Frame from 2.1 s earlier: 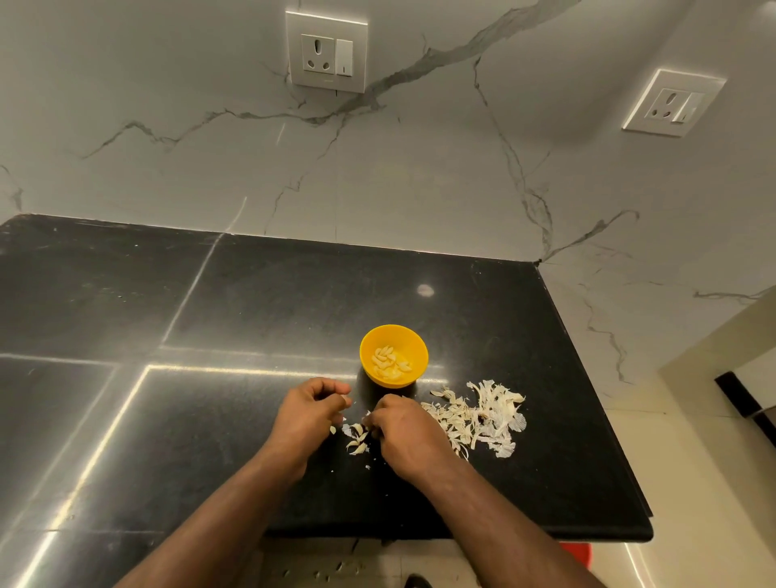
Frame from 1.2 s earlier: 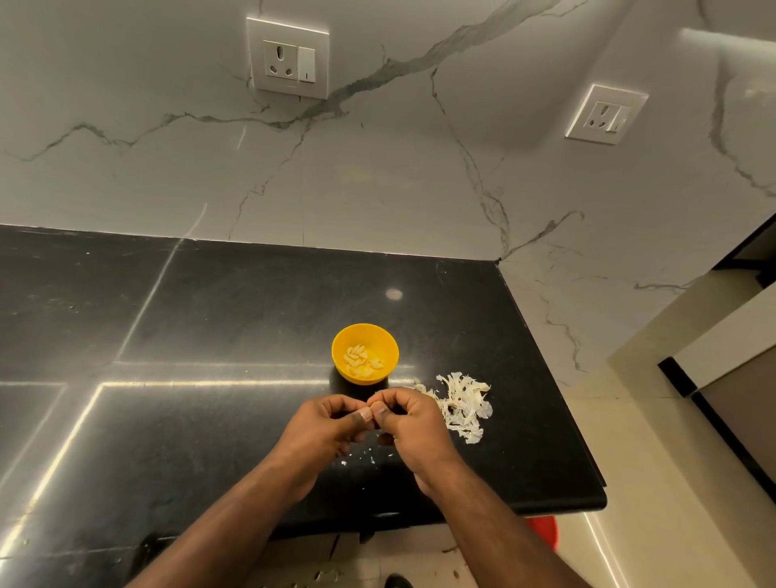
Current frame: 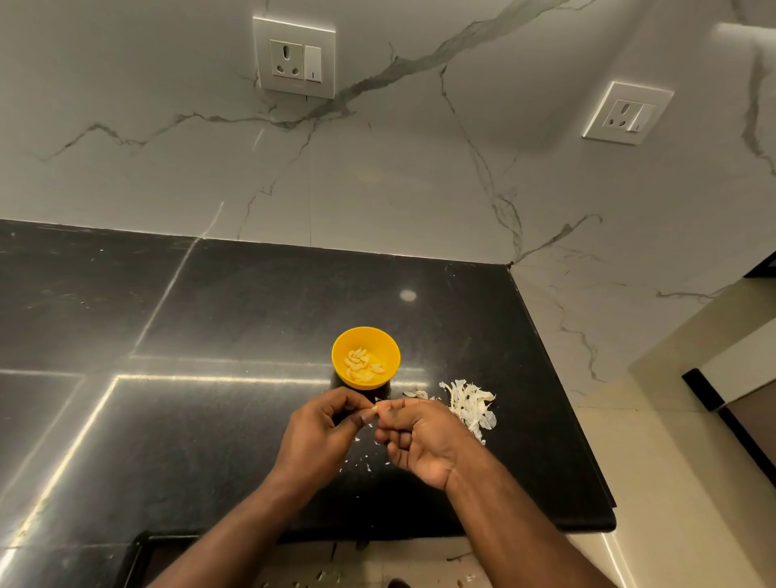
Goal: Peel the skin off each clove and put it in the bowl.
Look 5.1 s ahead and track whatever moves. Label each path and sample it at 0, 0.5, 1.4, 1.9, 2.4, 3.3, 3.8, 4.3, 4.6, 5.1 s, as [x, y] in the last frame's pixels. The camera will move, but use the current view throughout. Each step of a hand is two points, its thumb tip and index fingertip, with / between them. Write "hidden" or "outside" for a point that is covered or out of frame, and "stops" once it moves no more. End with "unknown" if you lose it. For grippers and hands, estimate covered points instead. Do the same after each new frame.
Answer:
right hand: [375, 415]/[372, 410] [371, 403]/[370, 413] [373, 412]/[373, 400] [374, 414]/[378, 400] [379, 411]/[378, 408] [374, 409]/[382, 402] [382, 412]/[385, 399] [383, 416]/[379, 396] [377, 415]/[374, 411] [379, 414]/[374, 406]

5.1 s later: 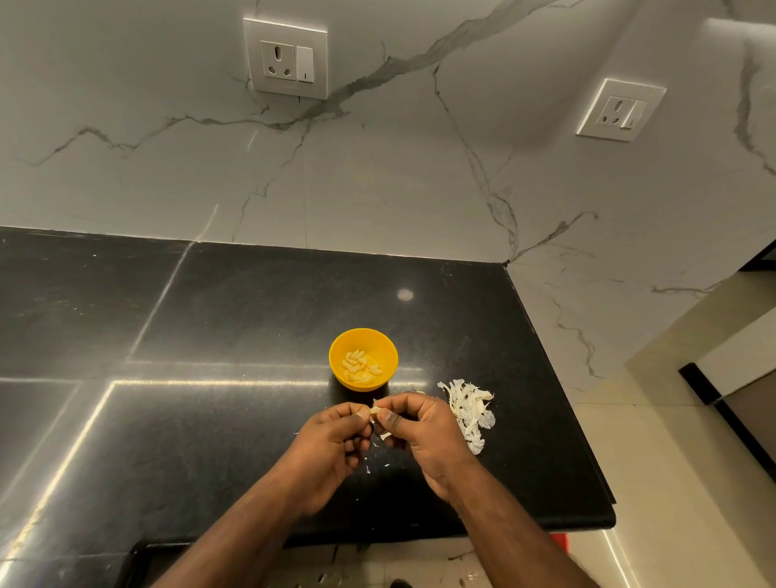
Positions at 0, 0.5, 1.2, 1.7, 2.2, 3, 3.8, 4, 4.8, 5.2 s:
small garlic clove: [373, 412] [389, 403] [384, 411] [378, 420] [374, 416] [377, 421] [385, 407] [381, 378] hidden hidden
small garlic clove: hidden hidden hidden hidden hidden hidden hidden hidden [325, 434] [340, 419]
left hand: [368, 418]/[377, 421] [368, 421]/[370, 424] [369, 414]/[375, 415] [367, 420]/[373, 423] [365, 419]/[369, 419] [368, 421]/[375, 424] [317, 411]/[323, 400] [304, 412]/[308, 408] [285, 431]/[291, 421] [317, 418]/[321, 409]
right hand: [378, 416]/[372, 408] [392, 407]/[390, 402] [380, 417]/[381, 401] [371, 432]/[372, 414] [408, 412]/[395, 420] [379, 424]/[381, 412] [387, 414]/[388, 406] [384, 379]/[382, 376] [331, 425]/[327, 428] [350, 422]/[339, 417]

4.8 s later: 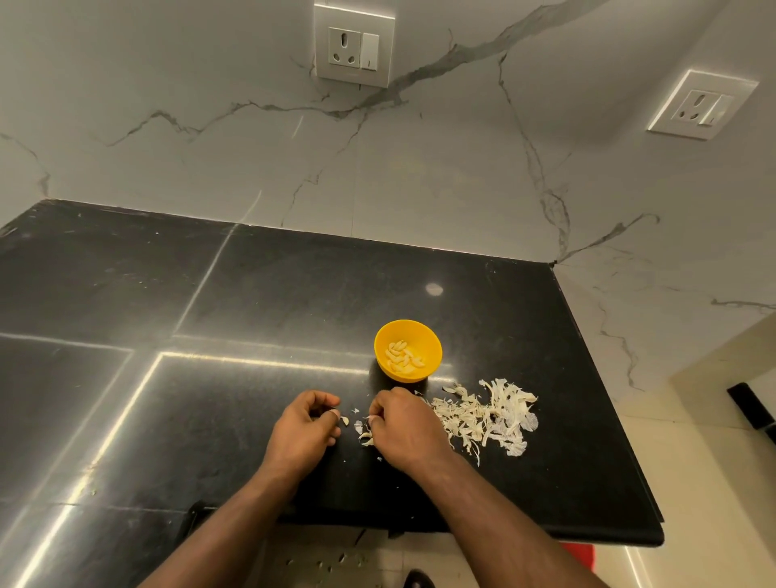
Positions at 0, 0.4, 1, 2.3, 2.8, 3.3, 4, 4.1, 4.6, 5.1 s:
small garlic clove: [369, 421] [386, 407] [421, 403] [422, 407] [421, 407] [422, 406] [419, 402] [421, 403] [416, 401] [420, 408]
left hand: [330, 414]/[336, 404] [363, 404]/[367, 395] [414, 405]/[419, 401] [421, 412]/[420, 408] [419, 413]/[421, 410] [420, 411]/[423, 409] [416, 407]/[417, 404] [419, 408]/[419, 406] [412, 407]/[416, 407] [416, 413]/[417, 409]
right hand: [375, 413]/[371, 415] [395, 411]/[384, 405] [421, 408]/[427, 398] [424, 415]/[424, 398] [420, 414]/[424, 399] [422, 409]/[427, 395] [423, 411]/[428, 396] [425, 410]/[430, 397] [443, 424]/[440, 413] [431, 408]/[427, 393]

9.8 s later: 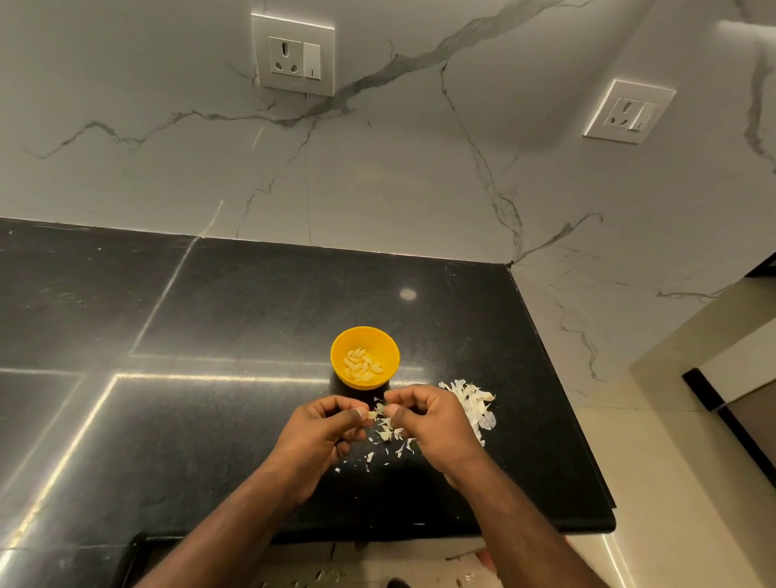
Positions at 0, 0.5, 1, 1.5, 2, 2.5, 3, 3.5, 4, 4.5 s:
left hand: [363, 414]/[367, 412] [364, 418]/[370, 419] [366, 419]/[375, 419] [360, 414]/[369, 413] [361, 418]/[370, 417] [366, 421]/[373, 417] [363, 419]/[369, 413] [365, 421]/[365, 410] [366, 423]/[364, 418] [371, 429]/[365, 423]
right hand: [388, 411]/[384, 400] [374, 421]/[376, 404] [378, 425]/[377, 410] [375, 413]/[374, 400] [375, 411]/[374, 401] [373, 418]/[375, 406] [387, 421]/[388, 407] [363, 421]/[362, 408] [373, 419]/[374, 414] [382, 416]/[380, 414]

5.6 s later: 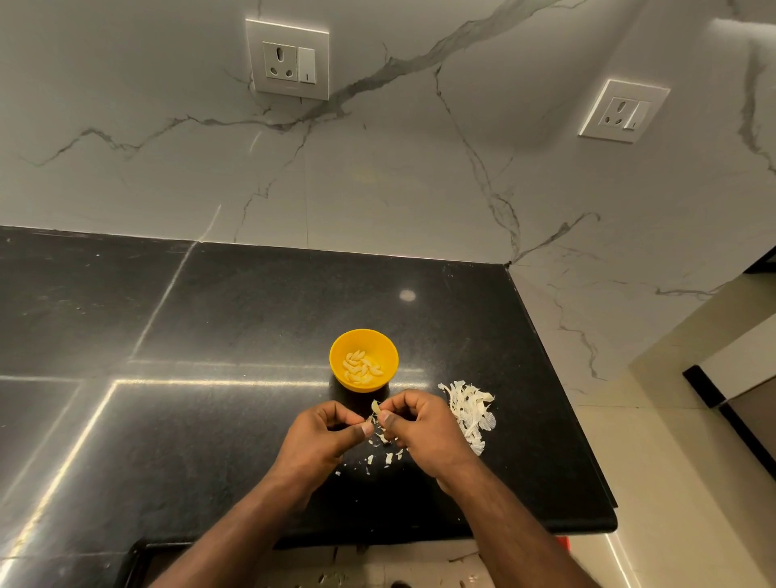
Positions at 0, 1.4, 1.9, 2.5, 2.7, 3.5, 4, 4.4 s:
small garlic clove: [376, 409] [390, 395] [377, 418] [371, 415] [369, 415] [365, 420] stops
left hand: [373, 425]/[363, 430] [369, 427]/[380, 424] [374, 420]/[378, 416] [369, 423]/[372, 415] [365, 424]/[368, 411] stops
right hand: [381, 415]/[379, 415] [394, 406]/[389, 404] [382, 422]/[381, 428] [377, 416]/[373, 417] [378, 416]/[374, 416] [362, 433]/[359, 415] [368, 422]/[361, 415] [396, 417]/[391, 413]

